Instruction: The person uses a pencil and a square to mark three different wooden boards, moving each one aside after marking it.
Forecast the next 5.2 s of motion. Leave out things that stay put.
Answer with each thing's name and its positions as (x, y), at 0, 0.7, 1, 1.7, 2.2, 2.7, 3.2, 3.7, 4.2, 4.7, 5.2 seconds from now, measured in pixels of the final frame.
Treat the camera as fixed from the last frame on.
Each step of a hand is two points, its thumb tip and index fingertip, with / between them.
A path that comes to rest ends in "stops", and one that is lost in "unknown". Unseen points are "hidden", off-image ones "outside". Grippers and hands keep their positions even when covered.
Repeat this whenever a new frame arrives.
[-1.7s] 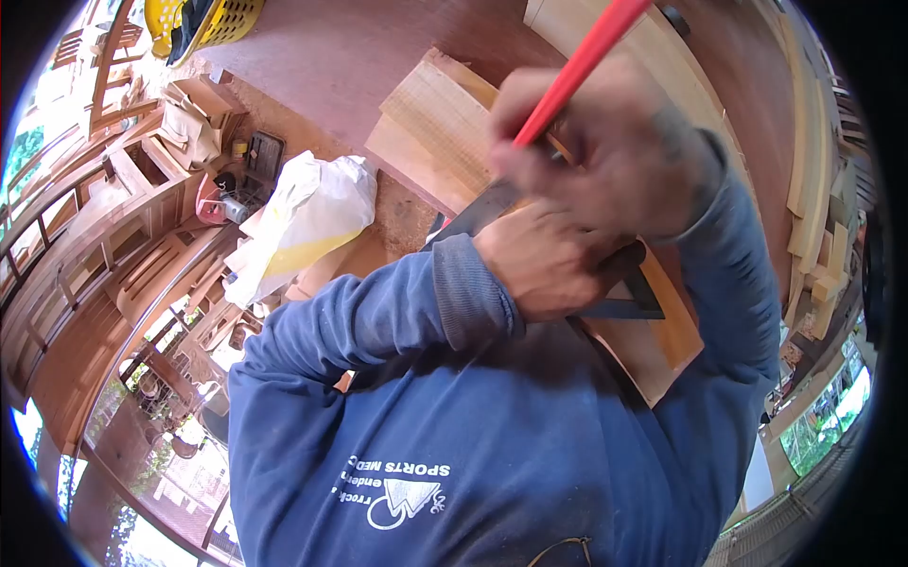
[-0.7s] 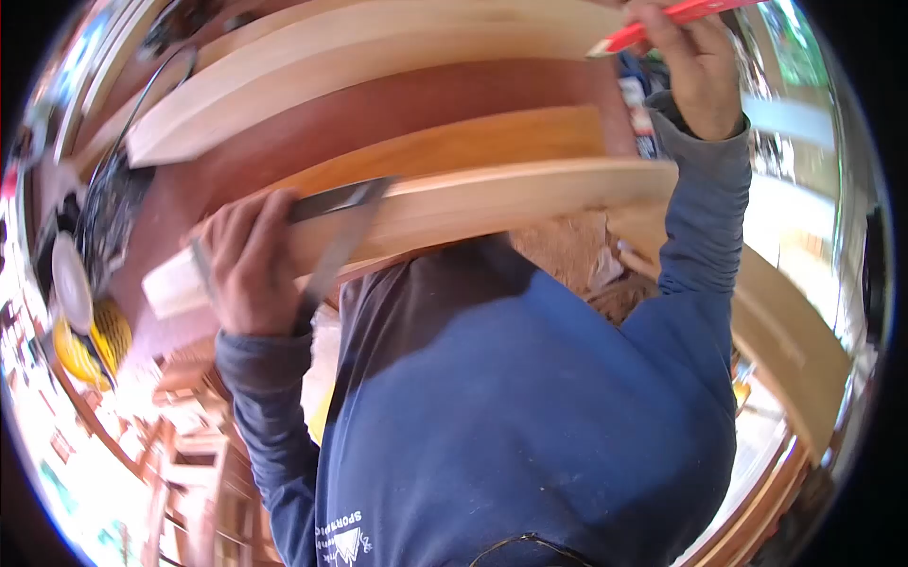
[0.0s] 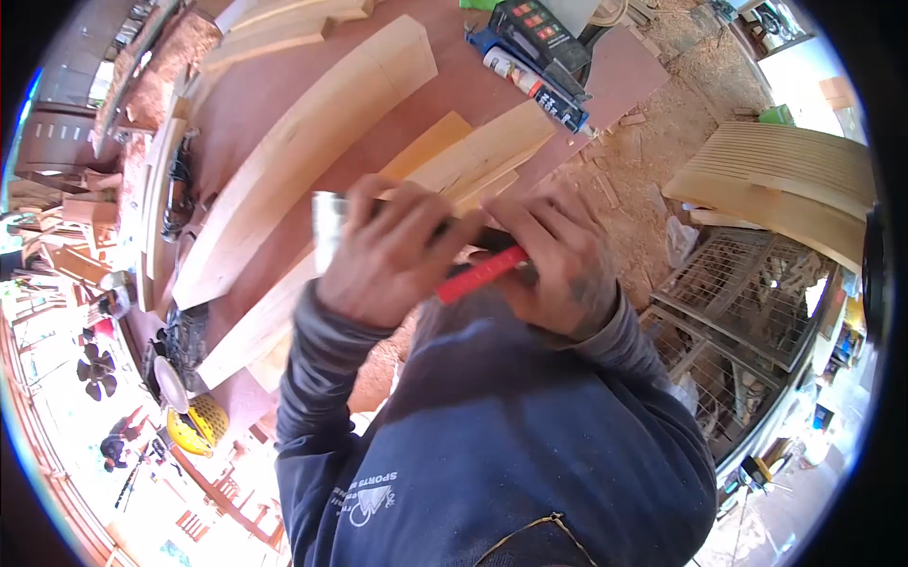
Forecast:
red carpenter pencil: (482, 274) (768, 230) (726, 230) (473, 308) (548, 138) (465, 99) (447, 103) (445, 106) (445, 114) (455, 115) (466, 124)
triangular metal square: (411, 227) (681, 163) (618, 178) (453, 139) (417, 157) (410, 139) (407, 136) (406, 135) (405, 137) (407, 141) (409, 157)
wooden board with dark streaked edge: (376, 234) (390, 229) (376, 229) (407, 190) stops
left hand: (439, 254)/(465, 214) (355, 249)/(329, 231) (341, 222)/(324, 204) (409, 184)/(416, 160) (382, 137)/(376, 126) (382, 142)/(373, 129) (385, 143)/(373, 132) (386, 141)/(374, 130) (387, 141)/(373, 133) stops
right hand: (502, 246)/(500, 222) (742, 217)/(729, 217) (697, 222)/(689, 215) (467, 285)/(468, 235) (540, 114)/(513, 119) (453, 100)/(451, 93) (443, 110)/(431, 97) (442, 114)/(426, 100) (445, 118)/(425, 102) (448, 119)/(429, 101) (442, 120)/(432, 109)

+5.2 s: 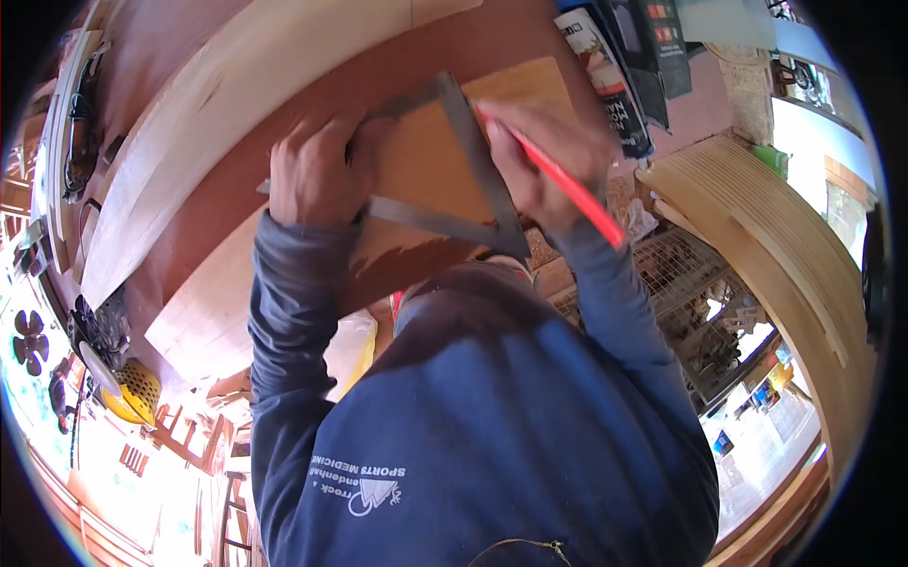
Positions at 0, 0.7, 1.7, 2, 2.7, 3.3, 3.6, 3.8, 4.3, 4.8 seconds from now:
red carpenter pencil: (553, 173) (588, 274) (628, 302) (465, 346) (163, 294) (164, 270) (164, 266) (148, 267) (94, 322) (117, 333)
triangular metal square: (423, 170) (428, 195) (398, 188) (133, 269) (165, 355) (176, 324) (181, 324) (174, 326) stops
left hand: (382, 127)/(361, 115) (381, 135)/(361, 117) (330, 135)/(316, 128) (138, 293)/(180, 263) (161, 367)/(160, 362) (170, 300)/(152, 286) (170, 300)/(153, 286) (171, 300)/(153, 286) (170, 314)/(153, 295) (171, 309)/(155, 293)
right hand: (509, 137)/(501, 114) (540, 244)/(532, 232) (624, 278)/(593, 288) (410, 348)/(400, 310) (165, 300)/(160, 292) (169, 275)/(166, 271) (172, 274)/(170, 270) (150, 272)/(155, 266) (106, 347)/(110, 335) (125, 340)/(122, 340)

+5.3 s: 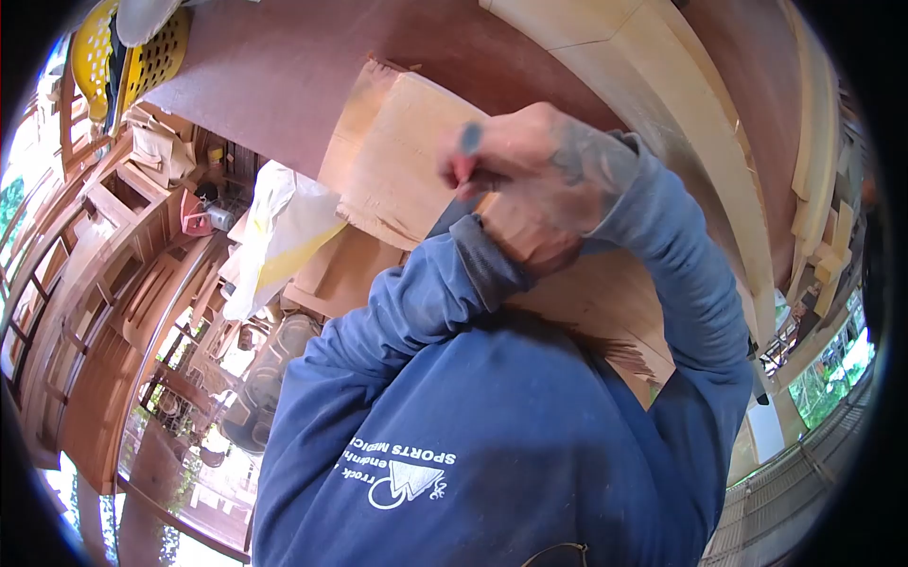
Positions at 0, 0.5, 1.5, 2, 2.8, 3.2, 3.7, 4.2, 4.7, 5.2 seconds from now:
red carpenter pencil: (464, 156) (491, 143) (423, 233) (451, 177) (757, 413) (703, 384) (708, 348) (714, 356) (595, 351) (343, 272)
triangular metal square: (475, 213) (499, 202) (526, 162) (484, 191) (488, 149) (333, 52) (293, 51) stops
wooden board with dark streaked edge: (560, 262) (560, 262) (560, 262) (560, 262) (560, 262) (560, 262) (595, 290) (533, 334) (381, 368) (327, 384)
left hand: (580, 224)/(603, 190) (577, 215)/(603, 180) (575, 220)/(593, 185) (562, 237)/(572, 205) (554, 215)/(546, 188) (312, 37)/(314, 18) (393, 197)/(375, 180) (354, 353)/(352, 312) (281, 389)/(294, 371) (304, 442)/(307, 432)
right hand: (493, 171)/(472, 163) (464, 191)/(449, 188) (414, 270)/(403, 253) (443, 230)/(432, 206) (722, 391)/(721, 373) (700, 374)/(704, 368) (697, 365)/(701, 364) (703, 369)/(711, 363) (590, 366)/(602, 356) (352, 284)/(355, 272)

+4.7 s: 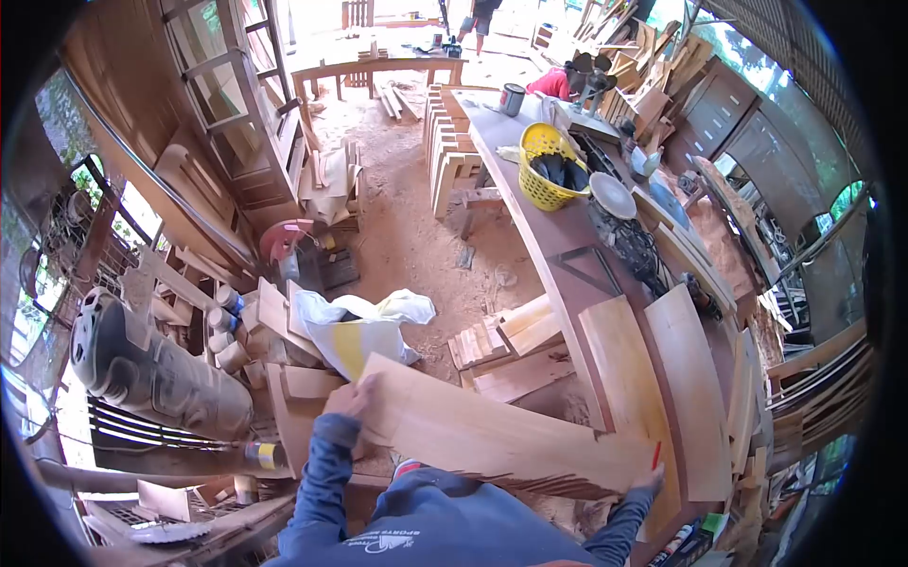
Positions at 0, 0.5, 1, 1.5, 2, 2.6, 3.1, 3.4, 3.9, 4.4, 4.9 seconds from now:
red carpenter pencil: (657, 456) (550, 354) (486, 372) (508, 338) (531, 320) (583, 411) (675, 524) (681, 516) outside (693, 551) (727, 515)
wooden board with dark streaked edge: (504, 439) (387, 432) (412, 468) (451, 399) (520, 321) hidden hidden hidden hidden hidden hidden
orange-toned wooden board: (633, 397) (633, 397) (633, 397) (633, 397) (633, 397) (633, 397) (625, 425) (619, 431) (596, 453) stops
pale curved wooden board: (695, 390) (695, 390) (695, 390) (695, 390) (695, 390) (695, 390) (695, 390) (695, 390) (695, 390) (695, 390) (694, 425)
left hand: (372, 378)/(364, 390) (248, 454)/(246, 453) (320, 518)/(315, 535) (382, 440)/(373, 455) (495, 347)/(479, 360) (511, 318)/(510, 316) (633, 312)/(615, 299) (637, 293)/(615, 290) (605, 308)/(598, 319) (659, 298)/(652, 299) (669, 269)/(668, 270)
right hand: (652, 470)/(658, 465) (549, 364)/(552, 362) (488, 376)/(490, 375) (512, 346)/(514, 343) (533, 318)/(533, 312) (586, 405)/(587, 400) (672, 523)/(670, 529) (679, 514)/(668, 525) outside (699, 535)/(696, 531) (730, 506)/(724, 501)

